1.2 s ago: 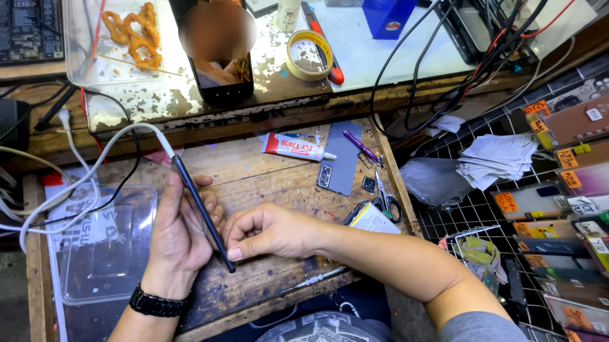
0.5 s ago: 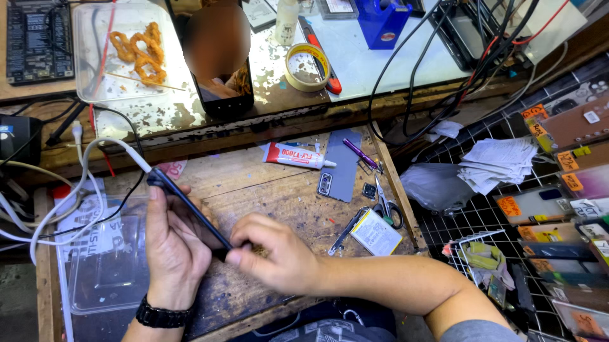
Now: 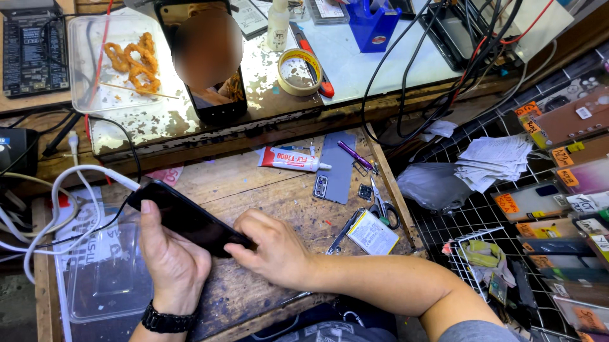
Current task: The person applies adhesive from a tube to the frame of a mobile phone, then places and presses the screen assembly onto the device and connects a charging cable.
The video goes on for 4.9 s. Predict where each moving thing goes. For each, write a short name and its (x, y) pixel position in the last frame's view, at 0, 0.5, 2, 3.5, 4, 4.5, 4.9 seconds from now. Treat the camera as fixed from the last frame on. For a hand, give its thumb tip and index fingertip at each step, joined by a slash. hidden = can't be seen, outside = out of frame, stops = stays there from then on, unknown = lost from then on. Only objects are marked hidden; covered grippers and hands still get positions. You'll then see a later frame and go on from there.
black smartphone: (190, 219) (216, 200) (274, 217) (253, 200) (249, 196) stops
white charging cable: (59, 182) (65, 209) (99, 265) (99, 259) (93, 262) (100, 267) (102, 266)
left hand: (144, 203)/(158, 193) (161, 206)/(186, 192) (250, 251)/(264, 219) (231, 233)/(241, 211) (214, 209)/(226, 201) (264, 240)/(226, 177) (256, 233)/(218, 175)
right hand: (229, 249)/(241, 235) (263, 210)/(255, 200) (310, 202)/(292, 188) (283, 178)/(270, 159) (288, 170)/(275, 170) (288, 169)/(276, 170) (286, 177)/(272, 157)

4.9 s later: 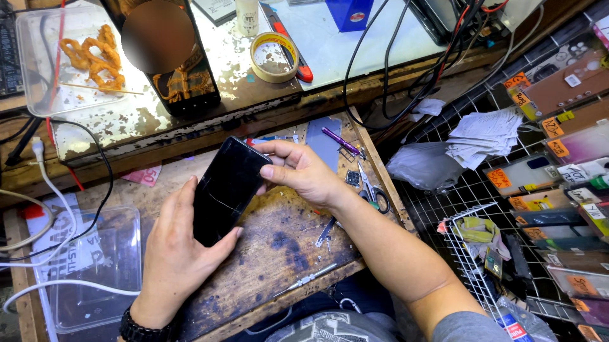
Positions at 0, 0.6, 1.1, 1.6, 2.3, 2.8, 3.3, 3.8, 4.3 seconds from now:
black smartphone: (226, 191) (222, 191) (219, 192) (220, 192) (220, 193) (220, 192) (224, 195) (242, 214) (239, 218)
white charging cable: (69, 282) (67, 283) (64, 285) (61, 288) (55, 289) (57, 288) (56, 289) (60, 288) (66, 288)
left hand: (237, 232)/(190, 175) (235, 231)/(192, 180) (233, 229)/(191, 181) (231, 231)/(190, 179) (230, 232)/(188, 180) (227, 230)/(184, 178) (227, 232)/(191, 179) (234, 251)/(219, 194) (226, 251)/(220, 193)
right hand: (264, 172)/(249, 151) (255, 196)/(239, 147) (247, 201)/(237, 147) (249, 205)/(246, 145) (249, 205)/(248, 145) (250, 207)/(244, 145) (255, 189)/(243, 145) (265, 181)/(261, 170) (265, 197)/(260, 181)

